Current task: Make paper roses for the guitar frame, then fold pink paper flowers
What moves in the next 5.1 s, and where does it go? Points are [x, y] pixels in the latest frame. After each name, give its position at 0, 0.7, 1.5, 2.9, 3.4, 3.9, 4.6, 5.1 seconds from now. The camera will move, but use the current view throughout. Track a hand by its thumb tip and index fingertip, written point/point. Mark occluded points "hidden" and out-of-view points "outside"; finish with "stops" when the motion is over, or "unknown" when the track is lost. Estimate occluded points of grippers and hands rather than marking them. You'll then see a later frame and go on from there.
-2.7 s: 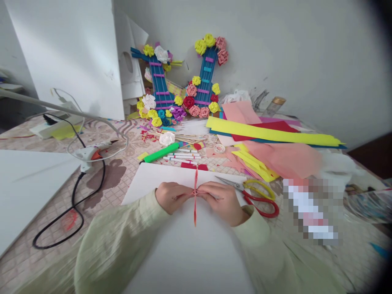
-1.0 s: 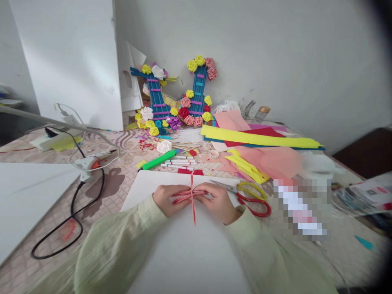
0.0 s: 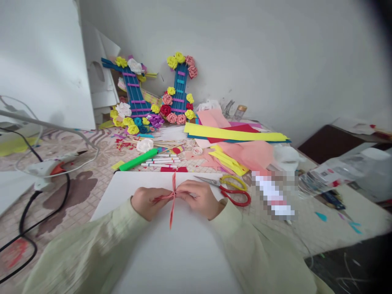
pink folded paper flower: [174, 194] [166, 194] [162, 197] [167, 192] [165, 202] stops
left hand: [170, 196]/[173, 197] [170, 195]/[173, 194] [170, 197]/[174, 197] [165, 192]/[170, 191] [159, 187]/[163, 188] [160, 189]/[165, 190] [162, 189]/[167, 183] [162, 189]/[167, 182]
right hand: [178, 195]/[175, 197] [178, 195]/[174, 192] [179, 195]/[174, 196] [187, 185]/[182, 179] [197, 173]/[193, 171] [222, 169]/[222, 168] [227, 166]/[226, 165] [226, 165]/[228, 164]

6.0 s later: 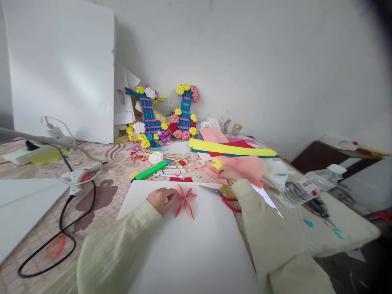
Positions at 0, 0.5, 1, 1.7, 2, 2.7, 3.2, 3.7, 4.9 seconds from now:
pink slanted paper strips: [211, 171] [204, 167] [175, 187] [182, 190] [183, 191] [182, 194] [180, 195] [180, 196] [174, 188]
left hand: [175, 196]/[179, 196] [179, 190]/[181, 188] [174, 184]/[174, 185] [179, 187]/[179, 194] [181, 189]/[181, 196] [181, 190]/[183, 199] [181, 191]/[183, 199] [183, 192]/[182, 200] [172, 182]/[172, 182]
right hand: [226, 163]/[227, 167] [208, 171]/[207, 171] [180, 192]/[178, 190] [187, 187]/[183, 189] [188, 187]/[183, 189] [185, 190]/[184, 192] [184, 191]/[184, 193] [183, 193]/[183, 194] [183, 193]/[182, 185]

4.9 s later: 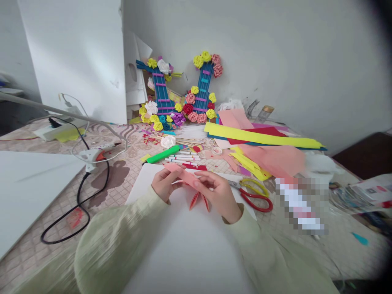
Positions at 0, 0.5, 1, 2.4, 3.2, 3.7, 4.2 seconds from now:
pink slanted paper strips: [186, 176] [173, 165] [162, 174] [168, 172] stops
left hand: [183, 170]/[183, 169] [169, 161]/[168, 161] [158, 168]/[156, 169] [163, 162]/[163, 162] [167, 166]/[167, 165] [168, 167]/[168, 165] [163, 159]/[163, 158]
right hand: [196, 183]/[194, 174] [252, 155]/[250, 151] [237, 169]/[239, 170] [225, 158]/[225, 158] unknown

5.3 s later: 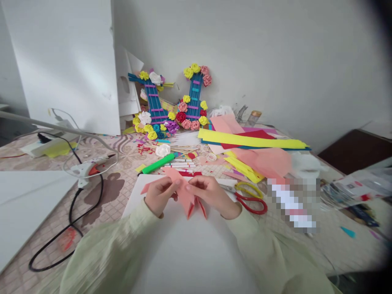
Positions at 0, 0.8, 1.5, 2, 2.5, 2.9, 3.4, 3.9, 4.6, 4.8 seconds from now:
pink slanted paper strips: [182, 189] [184, 191] [188, 188] [189, 189] [190, 191] [189, 192] [187, 192] [186, 190] [167, 171] [158, 174]
left hand: [181, 181]/[181, 190] [185, 185]/[185, 192] [183, 185]/[184, 188] [181, 183]/[182, 184] [185, 187]/[187, 191] [186, 187]/[188, 192] [186, 188]/[186, 189] [186, 188]/[187, 187] [162, 170]/[159, 168] [158, 174]/[154, 172]
right hand: [188, 187]/[188, 191] [188, 192]/[187, 192] [194, 187]/[194, 188] [196, 190]/[197, 191] [194, 190]/[195, 191] [193, 192]/[194, 192] [192, 190]/[192, 191] [189, 192]/[185, 192] [202, 177]/[198, 172] [208, 171]/[204, 168]

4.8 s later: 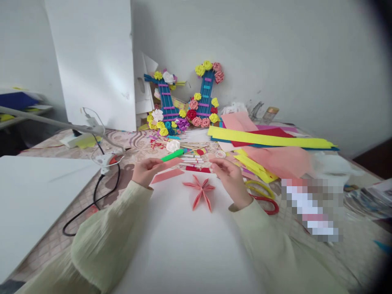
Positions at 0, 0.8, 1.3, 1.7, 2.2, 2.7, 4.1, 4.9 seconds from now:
pink slanted paper strips: [167, 165] [169, 176] stops
narrow pink paper strip: hidden hidden hidden [244, 171] [229, 166] [207, 174] [171, 181] [175, 184]
left hand: [167, 165]/[163, 163] [166, 174]/[165, 176] [162, 169]/[161, 168] [170, 174]/[169, 171] [161, 173]/[160, 167] [171, 191]/[174, 184] [163, 186]/[163, 194] [165, 205]/[171, 196]
right hand: [214, 164]/[210, 162] [219, 163]/[214, 161] [251, 163]/[247, 161] [242, 173]/[247, 176] [228, 167]/[225, 163] [209, 174]/[206, 170] [225, 167]/[218, 163] [250, 153]/[251, 155]

